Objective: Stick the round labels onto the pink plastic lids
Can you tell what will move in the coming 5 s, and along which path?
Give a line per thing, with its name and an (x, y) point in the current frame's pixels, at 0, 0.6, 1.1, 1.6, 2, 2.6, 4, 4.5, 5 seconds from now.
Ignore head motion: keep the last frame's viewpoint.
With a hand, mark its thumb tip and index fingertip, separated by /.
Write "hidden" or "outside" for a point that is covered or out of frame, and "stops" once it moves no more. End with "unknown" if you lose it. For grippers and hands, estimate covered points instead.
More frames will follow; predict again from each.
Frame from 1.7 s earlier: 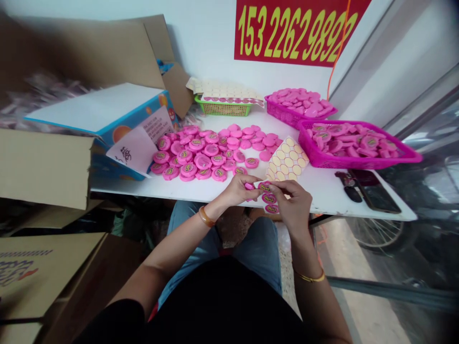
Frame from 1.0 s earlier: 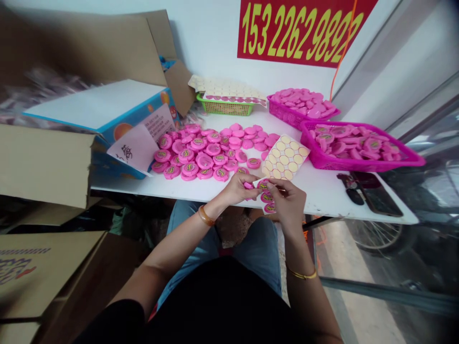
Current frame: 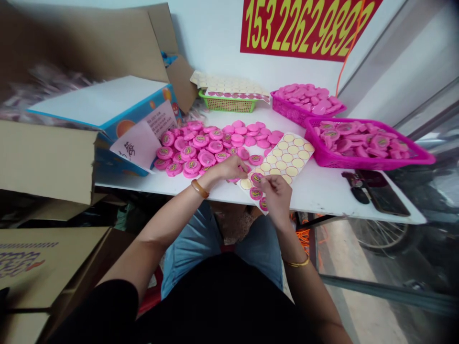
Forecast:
round pink plastic lid: (234, 178) (226, 159) (234, 166) (239, 166) (238, 167) (239, 170) (242, 175) (239, 170) (241, 166)
round pink and gold label: (257, 179) (252, 165) (256, 165) (251, 170) (256, 163) (264, 142) (265, 149) (265, 155) (251, 167)
small metal tweezers: (270, 183) (256, 179) (262, 179) (258, 178) (261, 177) hidden hidden (267, 175) (257, 178)
left hand: (249, 179)/(244, 180) (221, 154)/(228, 155) (229, 160)/(235, 155) (233, 162)/(239, 152) (232, 163)/(238, 153) (230, 170)/(241, 155) (238, 177)/(246, 162) (233, 169)/(238, 154) (236, 169)/(242, 155)
right hand: (262, 179)/(262, 180) (260, 167)/(261, 167) (263, 167)/(265, 169) (259, 169)/(260, 170) (262, 169)/(267, 167) (245, 172)/(268, 150) (248, 170)/(268, 153) (271, 163)/(274, 161) (259, 167)/(261, 169)

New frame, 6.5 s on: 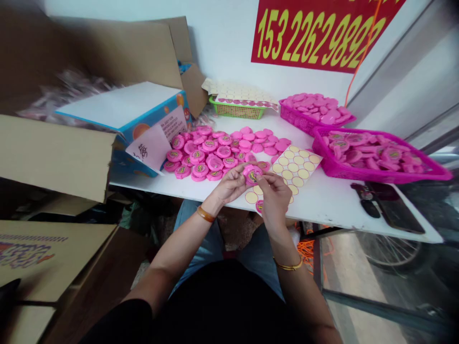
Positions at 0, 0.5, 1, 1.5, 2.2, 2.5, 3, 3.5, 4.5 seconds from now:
yellow sticker backing sheet: (289, 173) (289, 173) (289, 173) (289, 173) (304, 186) (311, 178) (294, 175) (303, 174) (290, 172)
round pink label: (270, 197) (270, 197) (270, 197) (270, 197) (281, 197) (286, 196) (288, 196) (287, 192) (286, 187)
round pink and gold label: (260, 205) (260, 205) (260, 205) (260, 205) (273, 205) (281, 206) (283, 204) (280, 202) (267, 206)
round pink and gold label: (273, 217) (273, 217) (273, 217) (273, 217) (282, 218) (287, 218) (290, 217) (284, 213) (283, 211)
left hand: (247, 179)/(252, 162) (249, 180)/(254, 163) (254, 186)/(261, 171) (242, 161)/(245, 157) (281, 196)/(276, 188) (286, 198)/(283, 182) (286, 196)/(284, 185) (275, 180)/(285, 181) (262, 144)/(259, 132)
right hand: (259, 176)/(261, 176) (260, 177)/(261, 178) (264, 172)/(266, 171) (293, 187)/(294, 180) (285, 204)/(284, 197) (294, 195)/(292, 189) (296, 193)/(294, 193) (294, 193)/(291, 193) (293, 187)/(290, 186)

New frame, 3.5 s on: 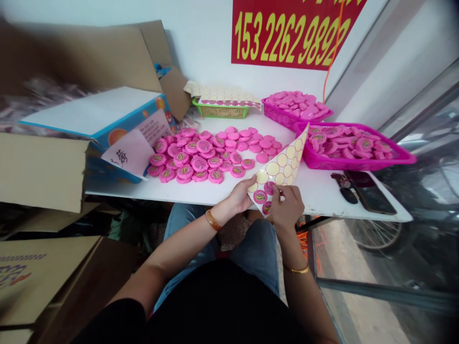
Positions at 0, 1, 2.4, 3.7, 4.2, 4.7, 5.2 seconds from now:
yellow sticker backing sheet: (281, 168) (271, 168) stops
round pink label: (270, 187) (269, 182) (245, 173) (238, 172) stops
round pink and gold label: (260, 197) (248, 201) stops
left hand: (258, 176)/(268, 177) (245, 142)/(242, 131) (223, 171)/(229, 166) (230, 176)/(238, 162) (232, 176)/(239, 163) stops
right hand: (276, 187)/(274, 187) (276, 182)/(274, 181) (252, 172)/(255, 172) (244, 173)/(246, 173) (244, 173)/(246, 174) stops

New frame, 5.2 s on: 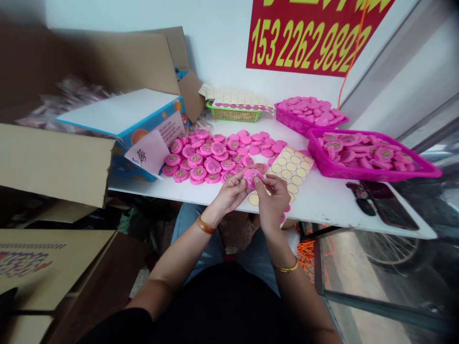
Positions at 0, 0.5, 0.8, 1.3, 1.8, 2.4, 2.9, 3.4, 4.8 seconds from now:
yellow sticker backing sheet: (286, 173) (286, 173) (283, 192) (290, 194) (287, 184) (277, 179) (280, 179) (282, 180) (282, 175)
round pink plastic lid: (252, 178) (239, 206) (247, 239) (255, 206) (254, 199) (252, 197) (251, 202) (245, 193) (234, 175)
round pink label: (253, 178) (239, 205) hidden hidden hidden hidden hidden hidden hidden
round pink and gold label: (265, 207) (265, 207) (261, 217) (272, 210) (269, 200) (264, 198) (263, 197) (261, 198) (254, 172)
round pink and gold label: (277, 216) (277, 216) (271, 226) (275, 220) (272, 212) (267, 211) (266, 212) (262, 212) (250, 208)
left hand: (250, 182)/(254, 170) (236, 205)/(246, 201) (259, 224)/(261, 231) (273, 218)/(263, 215) (271, 208)/(265, 207) (269, 206)/(262, 207) (269, 205)/(262, 205) (258, 176)/(252, 194) (227, 167)/(239, 166)
right hand: (258, 179)/(261, 181) (276, 194)/(274, 191) (273, 214)/(269, 205) (272, 205)/(270, 200) (275, 198)/(271, 196) (272, 195)/(268, 192) (270, 195)/(266, 192) (269, 196)/(265, 194) (264, 176)/(268, 176)

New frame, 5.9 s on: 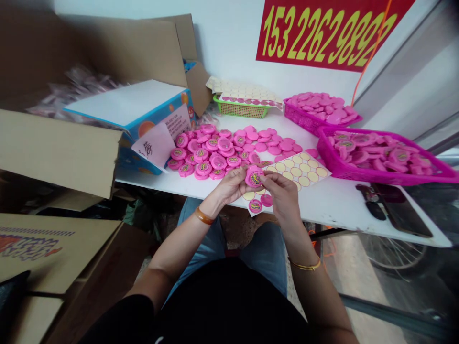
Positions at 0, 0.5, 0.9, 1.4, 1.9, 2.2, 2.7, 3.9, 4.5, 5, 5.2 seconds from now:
yellow sticker backing sheet: (290, 174) (290, 174) (290, 174) (290, 174) (290, 174) (286, 184) (294, 190) (309, 193) (305, 188) stops
round pink plastic lid: (254, 177) (256, 178) (256, 179) (258, 180) (243, 166) hidden hidden hidden hidden hidden hidden
round pink plastic lid: hidden hidden hidden hidden hidden hidden hidden hidden hidden (261, 153) (257, 165)
round pink label: (267, 200) (267, 200) (267, 200) (267, 200) (267, 200) (269, 205) (281, 213) (288, 202) (293, 178) (289, 173) (286, 173)
round pink and gold label: (255, 205) (255, 205) (255, 205) (255, 205) (255, 205) (259, 212) (271, 222) (260, 204) (252, 200) stops
left hand: (249, 168)/(255, 172) (250, 169)/(256, 174) (249, 172)/(255, 174) (250, 176)/(251, 179) (245, 156)/(248, 156) (247, 189)/(241, 196) (281, 216)/(276, 197) (267, 192)/(263, 178) (253, 149)/(253, 145) (259, 146)/(259, 150) (251, 159)/(260, 158)
right hand: (262, 177)/(263, 178) (262, 177)/(264, 179) (264, 177)/(265, 180) (266, 180)/(277, 172) (277, 181)/(275, 174) (274, 206)/(271, 199) (284, 212)/(283, 206) (293, 201)/(291, 201) (300, 181)/(298, 182) (298, 177)/(296, 179) (292, 177)/(292, 176)

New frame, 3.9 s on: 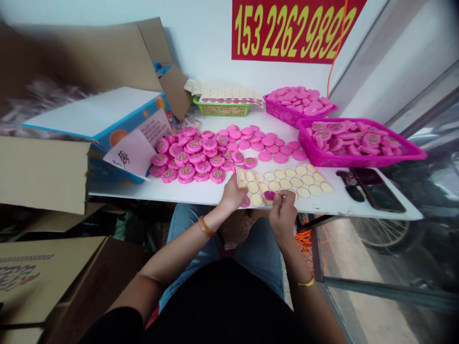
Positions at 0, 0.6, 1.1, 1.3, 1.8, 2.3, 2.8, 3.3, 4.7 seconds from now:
round pink plastic lid: hidden hidden (240, 151) (237, 163) (239, 167) (242, 169) (242, 170) (242, 170) (242, 216)
round pink label: (269, 196) (270, 172) (266, 168) (261, 167) (245, 170) (242, 168) (241, 168) (241, 168) hidden
round pink and gold label: (245, 202) (237, 199) (237, 199) (237, 199) (237, 199) (237, 199) (237, 199) (237, 199) (257, 210)
small metal tweezers: hidden (276, 185) (272, 181) (268, 181) (255, 181) hidden hidden hidden hidden
left hand: (251, 189)/(247, 175) (236, 148)/(236, 144) (236, 144)/(237, 148) (229, 158)/(239, 156) (233, 170)/(238, 154) (238, 173)/(242, 157) (239, 173)/(241, 155) (238, 175)/(240, 158) (259, 214)/(253, 219)
right hand: (276, 195)/(275, 195) (279, 174)/(278, 175) (277, 170)/(276, 173) (271, 171)/(271, 170) (255, 170)/(258, 169) (252, 168)/(254, 168) (251, 169)/(254, 169) (251, 170)/(252, 170) (263, 206)/(261, 205)

